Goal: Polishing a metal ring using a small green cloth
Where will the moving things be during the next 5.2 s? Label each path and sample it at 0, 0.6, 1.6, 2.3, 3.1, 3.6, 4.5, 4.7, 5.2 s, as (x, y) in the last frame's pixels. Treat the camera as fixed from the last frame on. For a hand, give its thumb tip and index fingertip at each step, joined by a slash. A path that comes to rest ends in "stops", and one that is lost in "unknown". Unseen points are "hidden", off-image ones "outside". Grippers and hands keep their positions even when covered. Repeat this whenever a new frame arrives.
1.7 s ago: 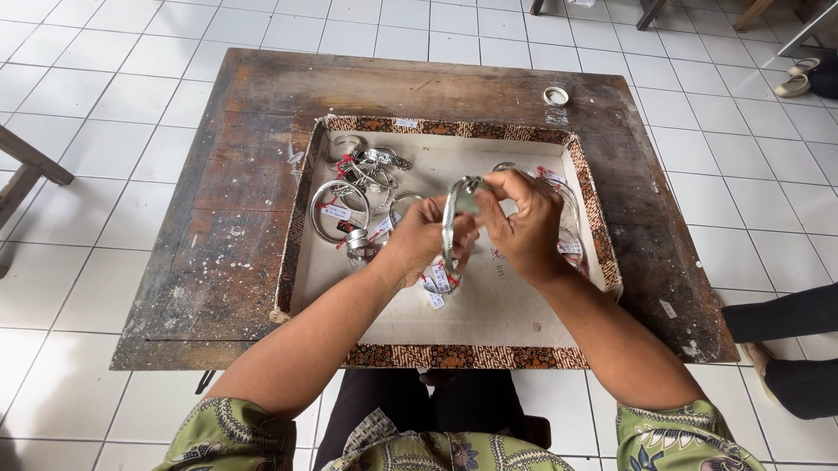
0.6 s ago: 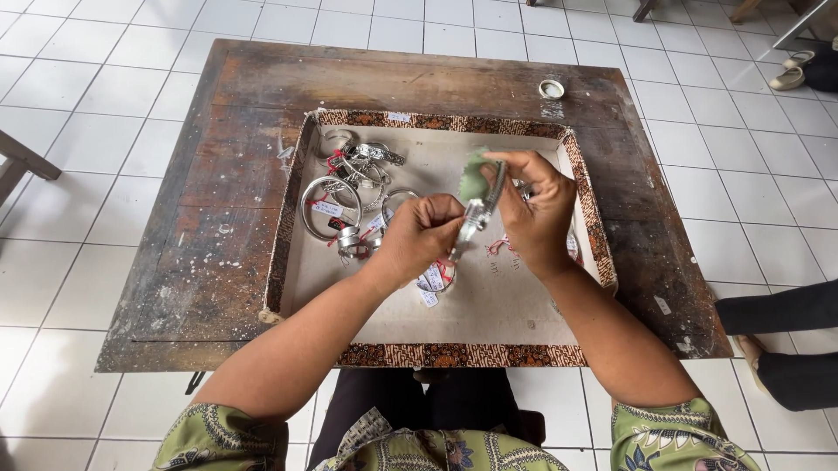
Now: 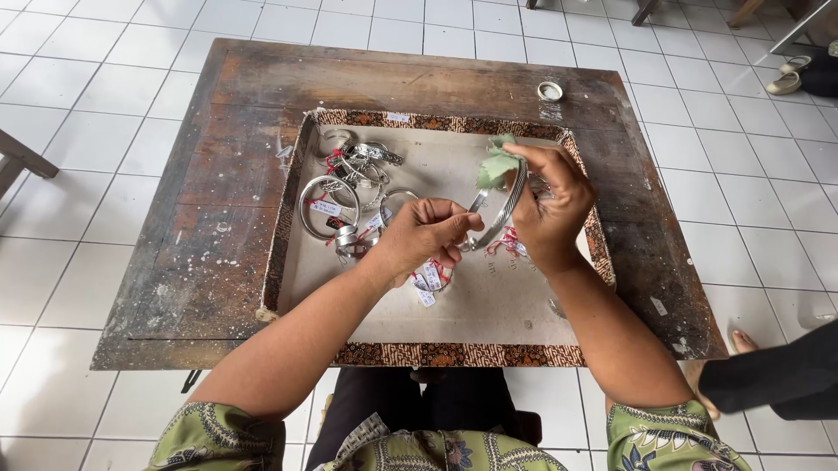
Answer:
silver metal bangle: (498, 203) (490, 206) (483, 216) (484, 208) (484, 222) (479, 217) (468, 214) stops
small green polishing cloth: (496, 164) (477, 174) (462, 186) (472, 175) (487, 178) (477, 179) stops
left hand: (478, 219)/(475, 230) (472, 216)/(467, 228) (468, 214)/(461, 230) (476, 211)/(471, 222) (477, 232)/(487, 201) (471, 244)/(467, 165) (470, 236)/(463, 173) (474, 245)/(457, 159) (471, 221)/(461, 172)
right hand: (505, 159)/(507, 145) (484, 165)/(489, 154) (469, 183)/(470, 178) (474, 172)/(477, 171) (513, 178)/(494, 168) (498, 175)/(495, 168) (483, 170)/(481, 167) (489, 170)/(482, 168) (489, 168)/(487, 164)

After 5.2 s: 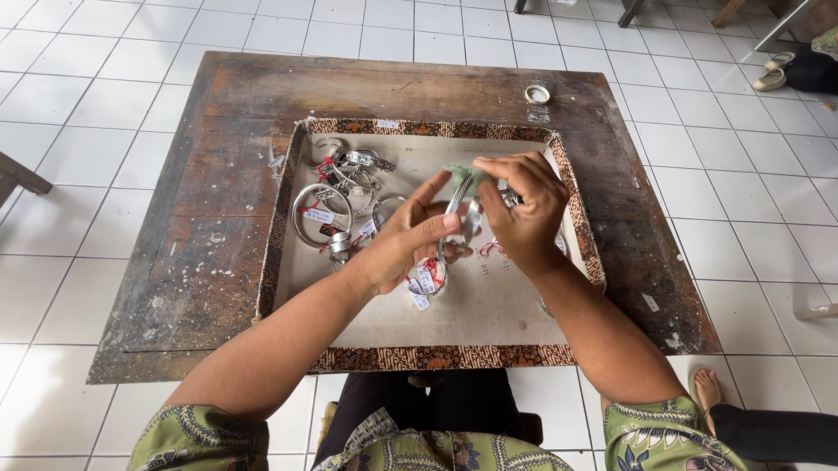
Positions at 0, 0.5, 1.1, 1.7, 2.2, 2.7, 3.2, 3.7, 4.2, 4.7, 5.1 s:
silver metal bangle: (460, 213) (464, 223) (472, 210) (464, 223) (467, 215) (452, 242) (468, 218) (451, 242) (471, 218) (461, 209) (451, 247)
small green polishing cloth: (465, 182) (458, 193) (465, 180) (458, 199) (459, 184) (444, 206) (460, 185) (449, 201) (463, 189) (458, 181) (444, 207)
left hand: (461, 222)/(451, 175) (472, 250)/(449, 169) (472, 241)/(435, 162) (470, 246)/(435, 159) (485, 270)/(425, 133) (448, 217)/(428, 174) (486, 274)/(422, 141) (453, 220)/(441, 175) (477, 262)/(430, 158) (462, 225)/(423, 155) (457, 224)/(434, 172)
right hand: (477, 169)/(475, 166) (478, 187)/(474, 183) (474, 172)/(478, 168) (473, 190)/(470, 187) (462, 181)/(466, 171) (467, 200)/(456, 201) (466, 180)/(469, 171) (474, 188)/(461, 181) (485, 179)/(476, 172) (465, 174)/(469, 167) (453, 210)/(451, 199)

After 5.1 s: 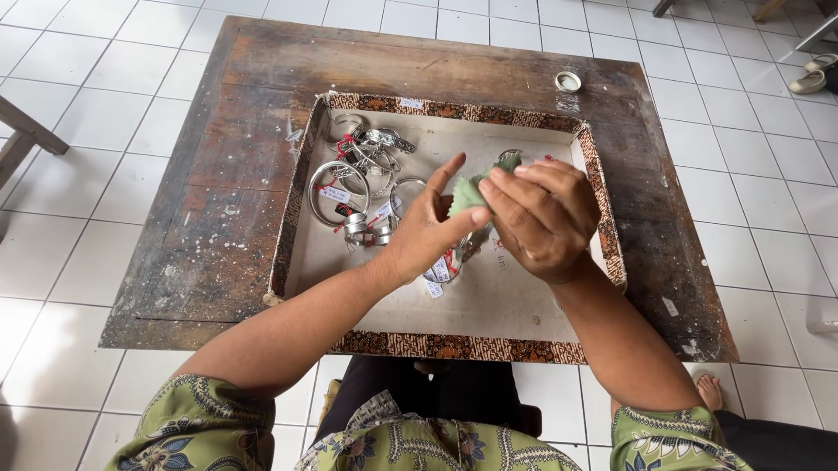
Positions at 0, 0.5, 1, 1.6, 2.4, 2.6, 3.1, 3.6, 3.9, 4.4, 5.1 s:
silver metal bangle: (471, 235) (493, 210) (491, 211) (472, 236) (486, 214) (462, 238) (488, 215) (482, 211) (461, 239) (486, 214) (479, 208)
small green polishing cloth: (470, 194) (489, 175) (490, 172) (474, 199) (486, 179) (468, 197) (488, 175) (484, 175) (467, 197) (487, 176) (479, 176)
left hand: (480, 213)/(458, 156) (512, 266)/(452, 118) (501, 247)/(468, 152) (493, 241)/(489, 179) (491, 236)/(489, 184) (481, 221)/(486, 190) (501, 263)/(491, 163) (488, 225)/(495, 194) (483, 219)/(488, 207) (496, 263)/(491, 173) (490, 222)/(486, 185)
right hand: (479, 198)/(478, 186) (497, 167)/(496, 159) (504, 162)/(497, 157) (483, 201)/(480, 191) (510, 170)/(499, 162) (486, 196)/(468, 198) (501, 164)/(493, 161) (505, 168)/(497, 161) (484, 197)/(468, 196) (503, 167)/(493, 160) (498, 166)/(491, 159)

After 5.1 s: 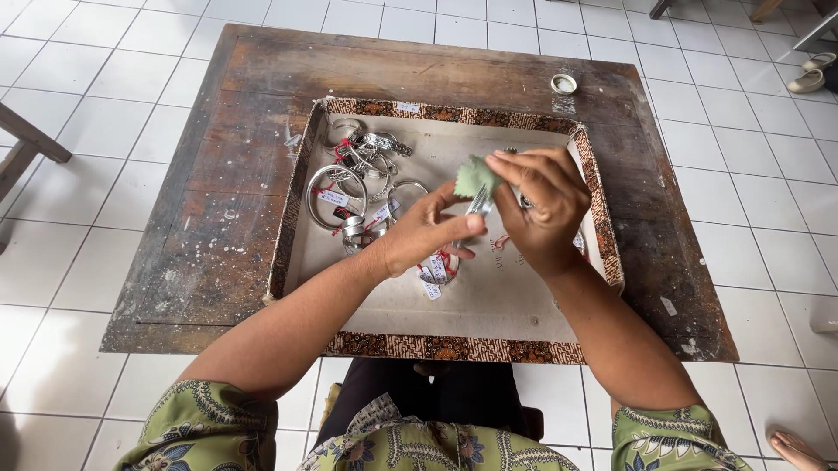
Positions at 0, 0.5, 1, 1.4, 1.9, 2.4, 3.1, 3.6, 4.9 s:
silver metal bangle: (475, 209) (477, 204) (475, 215) (478, 211) (465, 244) (473, 218) (470, 213) (469, 201) (461, 221)
small green polishing cloth: (475, 178) (474, 169) (475, 181) (471, 177) (459, 198) (467, 186) (462, 184) (467, 181) (468, 188)
left hand: (486, 222)/(483, 186) (480, 216)/(479, 171) (485, 229)/(487, 194) (487, 254)/(487, 178) (487, 223)/(486, 216) (481, 229)/(483, 209) (477, 239)/(478, 183) (477, 209)/(483, 200) (455, 195)/(486, 216)
right hand: (493, 167)/(487, 160) (488, 159)/(491, 161) (498, 169)/(490, 168) (482, 166)/(482, 167) (467, 206)/(467, 194) (485, 177)/(479, 169) (472, 174)/(475, 174) (485, 164)/(488, 173) (477, 174)/(480, 169)

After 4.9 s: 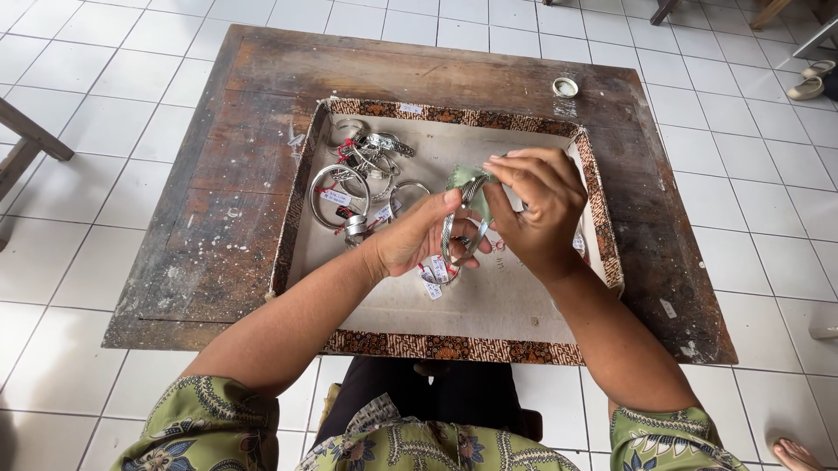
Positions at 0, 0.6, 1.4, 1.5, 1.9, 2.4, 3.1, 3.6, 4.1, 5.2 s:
silver metal bangle: (463, 220) (458, 209) (478, 207) (480, 206) (484, 193) (494, 200) (458, 200) (498, 209) (485, 210) (487, 211)
small green polishing cloth: (471, 187) (475, 190) (482, 172) (486, 170) (470, 170) (481, 166) (474, 179) (501, 167) (469, 177) (463, 182)
left hand: (458, 194)/(488, 216) (490, 230)/(493, 234) (484, 239)/(479, 242) (484, 243)/(478, 244) (480, 218)/(475, 221) (476, 219)/(475, 217) (484, 223)/(478, 213) (482, 223)/(482, 218) (473, 208)/(477, 203) (469, 208)/(472, 209)
right hand: (480, 174)/(483, 168) (492, 166)/(493, 174) (497, 157)/(503, 155) (498, 154)/(505, 150) (485, 165)/(489, 173) (494, 158)/(496, 177) (490, 163)/(493, 166) (524, 159)/(513, 154) (492, 167)/(491, 166) (470, 176)/(475, 185)

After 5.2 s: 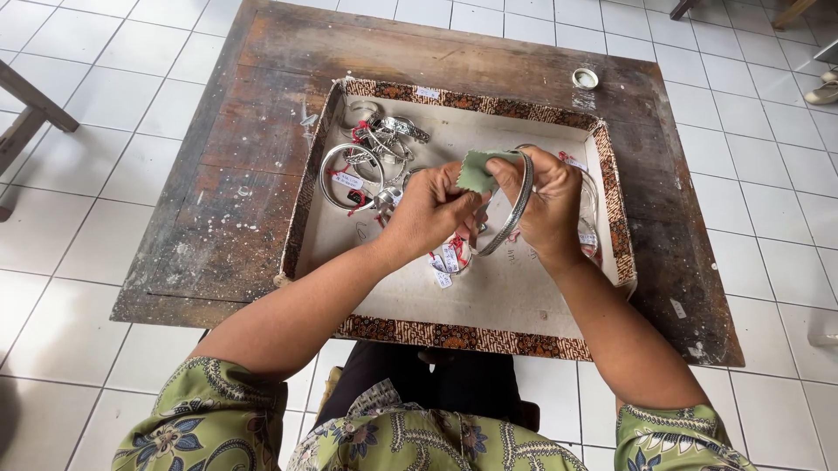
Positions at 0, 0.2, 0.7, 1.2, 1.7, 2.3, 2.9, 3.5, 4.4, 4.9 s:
silver metal bangle: (504, 203) (504, 203) (521, 204) (540, 188) (503, 205) (503, 182) (483, 124) (470, 121) (503, 125) (484, 134)
small green polishing cloth: (482, 171) (488, 169) (492, 165) (529, 146) (487, 169) (506, 153) (550, 124) (497, 151) (537, 144) (503, 153)
left hand: (486, 199)/(489, 200) (488, 192)/(483, 206) (492, 191)/(489, 205) (500, 209)/(494, 225) (495, 191)/(492, 201) (498, 195)/(499, 192) (479, 167)/(476, 164) (477, 164)/(473, 159) (489, 190)/(489, 190) (488, 185)/(481, 185)
right hand: (489, 166)/(493, 175) (494, 165)/(501, 174) (488, 169)/(500, 172) (549, 137)/(554, 139) (488, 173)/(493, 177) (528, 149)/(519, 139) (564, 129)/(555, 134) (504, 171)/(496, 158) (561, 132)/(543, 141) (498, 169)/(493, 169)

